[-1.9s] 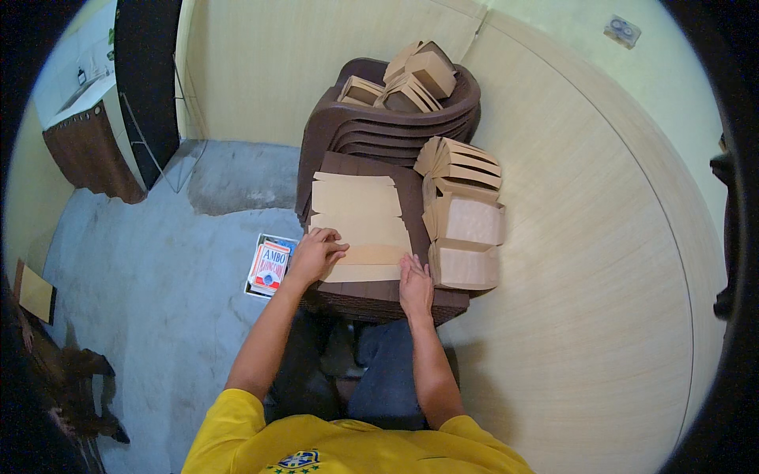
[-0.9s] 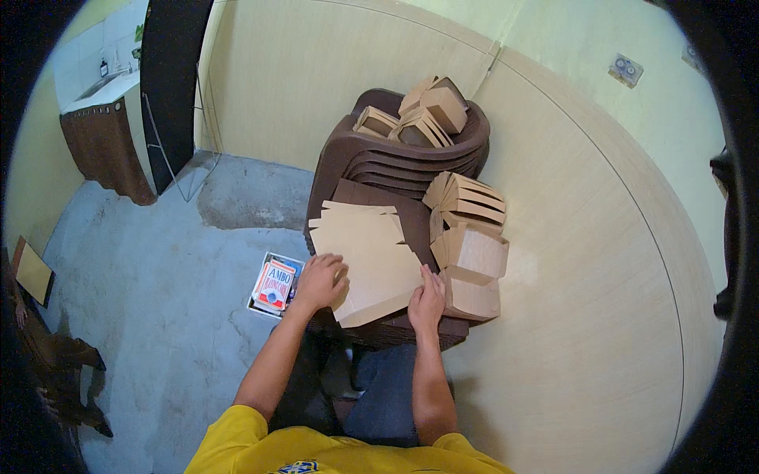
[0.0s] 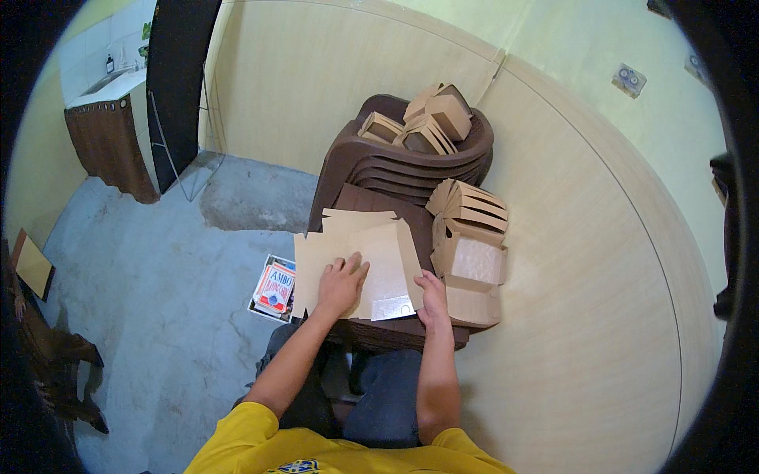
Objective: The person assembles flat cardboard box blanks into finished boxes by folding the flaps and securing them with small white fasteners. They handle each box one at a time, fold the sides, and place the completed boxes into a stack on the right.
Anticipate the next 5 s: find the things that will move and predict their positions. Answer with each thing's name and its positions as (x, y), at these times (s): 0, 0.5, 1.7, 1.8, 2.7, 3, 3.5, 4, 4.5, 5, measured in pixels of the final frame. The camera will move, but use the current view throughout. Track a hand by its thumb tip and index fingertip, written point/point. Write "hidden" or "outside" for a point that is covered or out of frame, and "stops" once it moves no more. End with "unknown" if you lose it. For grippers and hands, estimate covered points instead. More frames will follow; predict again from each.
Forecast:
flat brown cardboard box blank: (358, 270) (353, 265) (343, 271) (343, 270) (349, 272) (344, 270) (368, 262) (357, 250) (357, 242) (358, 242)
left hand: (363, 280)/(364, 266) (367, 280)/(372, 262) (354, 265)/(359, 252) (353, 265)/(357, 251) (315, 249)/(302, 236) (316, 280)/(312, 263) (347, 314)/(346, 301) (368, 302)/(360, 298) (362, 290)/(362, 284) (340, 282)/(336, 277)
right hand: (413, 275)/(412, 266) (427, 264)/(402, 259) (341, 307)/(363, 278) (342, 318)/(367, 288) (349, 325)/(376, 285) (388, 291)/(394, 279) (400, 265)/(415, 254) (386, 309)/(388, 295) (380, 286)/(385, 284) (379, 283)/(390, 274)

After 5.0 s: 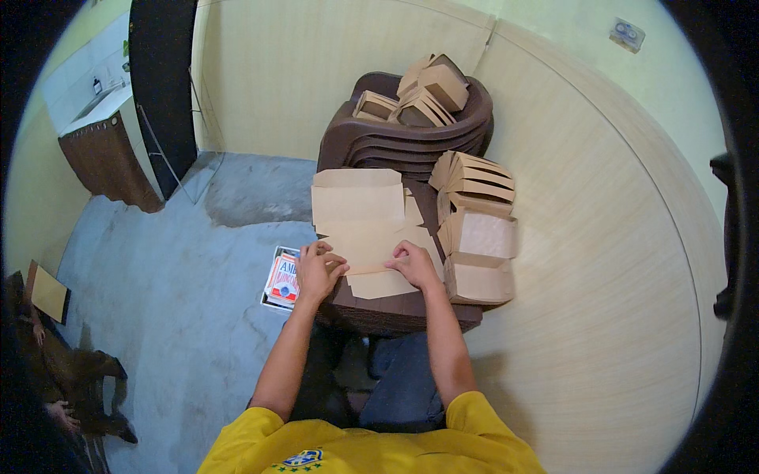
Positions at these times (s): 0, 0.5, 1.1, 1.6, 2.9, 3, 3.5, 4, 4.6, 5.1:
flat brown cardboard box blank: (361, 225) (361, 225) (359, 226) (366, 249) (360, 245) (358, 244) (348, 255) (349, 258) (347, 249) (347, 252)
left hand: (346, 268)/(341, 264) (347, 270)/(327, 240) (346, 276)/(336, 263) (403, 286)/(405, 283) (380, 267)/(382, 248) (376, 268)/(379, 252) (362, 240)/(366, 224) (367, 252)/(371, 234) (351, 234)/(336, 212) (332, 222)/(319, 215)
right hand: (386, 266)/(396, 255) (371, 279)/(368, 272) (412, 266)/(415, 258) (413, 271)/(421, 255) (419, 249)/(390, 238) (402, 252)/(384, 239) (352, 278)/(372, 248) (363, 277)/(385, 256) (365, 283)/(389, 244) (387, 263)/(391, 256)

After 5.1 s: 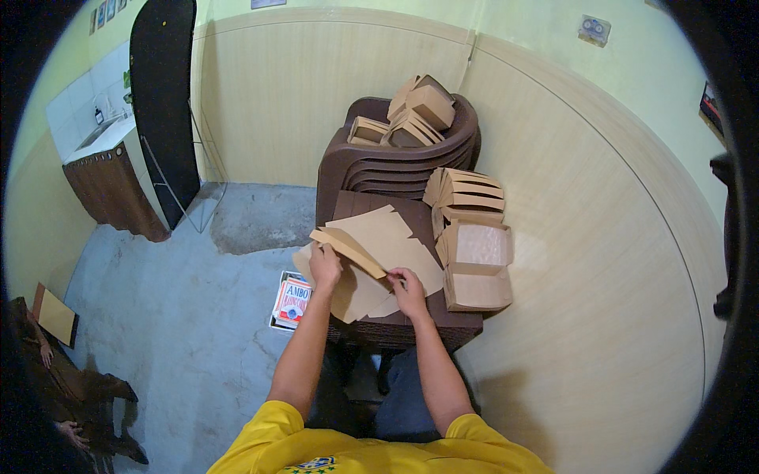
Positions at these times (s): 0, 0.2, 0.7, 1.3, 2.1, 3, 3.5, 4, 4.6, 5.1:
flat brown cardboard box blank: (349, 270) (366, 260) (374, 259) (340, 271) (342, 273) (375, 243) (364, 243) stops
left hand: (333, 243)/(320, 238) (363, 266)/(360, 252) (366, 273)/(365, 255) (294, 251)/(295, 244) (353, 265)/(356, 251) (363, 250)/(367, 219) (371, 298)/(376, 287) (393, 294)/(392, 287) (386, 293)/(396, 287) (397, 287)/(392, 283)
right hand: (388, 278)/(391, 272) (409, 265)/(407, 268) (398, 273)/(397, 264) (334, 315)/(357, 272) (348, 248)/(367, 235) (386, 276)/(397, 254) (408, 291)/(408, 286) (407, 293)/(414, 279) (403, 298)/(408, 284) (406, 297)/(409, 283)

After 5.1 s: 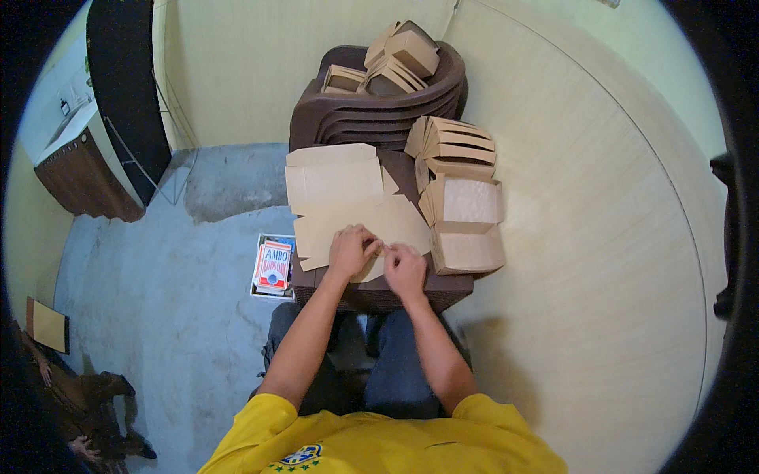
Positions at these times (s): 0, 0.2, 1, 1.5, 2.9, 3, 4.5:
flat brown cardboard box blank: (339, 206) (338, 207) (337, 206) (336, 206) (336, 221) (336, 220) (335, 247)
left hand: (380, 247)/(375, 243) (380, 243)/(367, 215) (371, 231)/(370, 209) (374, 237)/(371, 215) (374, 232)/(359, 204) (374, 233)/(360, 205) (367, 234)/(356, 227)
right hand: (391, 257)/(393, 242) (389, 234)/(402, 221) (371, 248)/(373, 228) (375, 237)/(407, 211) (369, 221)/(371, 212) (372, 221)/(373, 210) (389, 216)/(400, 209)

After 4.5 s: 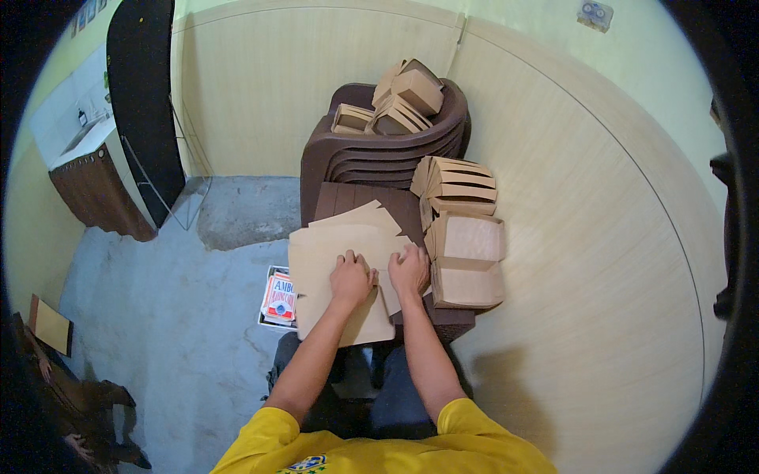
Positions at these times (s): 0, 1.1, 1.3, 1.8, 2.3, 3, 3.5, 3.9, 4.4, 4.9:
flat brown cardboard box blank: (342, 282) (347, 291) (347, 291) (347, 293) (347, 292) (349, 292) (351, 294) stops
left hand: (373, 270)/(362, 264) (366, 264)/(359, 246) (364, 264)/(357, 248) (366, 266)/(357, 250) (365, 265)/(357, 250) (366, 255)/(363, 235) (367, 257)/(365, 237) (363, 255)/(353, 235) (362, 258)/(353, 237) (352, 266)/(351, 250)
right hand: (394, 253)/(405, 247) (358, 274)/(368, 257) (368, 268)/(374, 252) (371, 257)/(371, 246) (382, 272)/(375, 263) (377, 238)/(385, 230) (373, 235)/(372, 227) (363, 243)/(374, 232) (361, 228)/(375, 230) (399, 246)/(396, 247)

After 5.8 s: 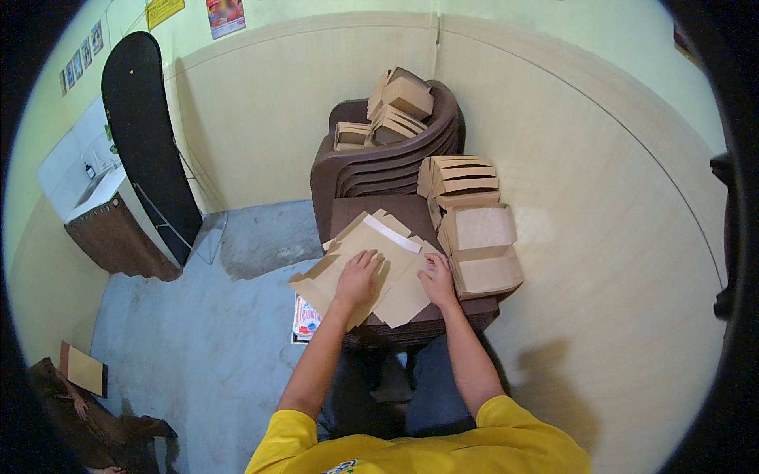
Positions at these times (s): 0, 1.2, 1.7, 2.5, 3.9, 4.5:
flat brown cardboard box blank: (359, 270) (375, 301) stops
left hand: (376, 278)/(377, 260) (395, 267)/(392, 242) (397, 267)/(391, 247) (395, 263)/(391, 241) (392, 261)/(390, 247) (392, 263)/(393, 253)
right hand: (417, 273)/(424, 255) (402, 259)/(398, 246) (403, 264)/(415, 235) (401, 263)/(409, 263) (401, 284)/(416, 257) (380, 278)/(404, 256)

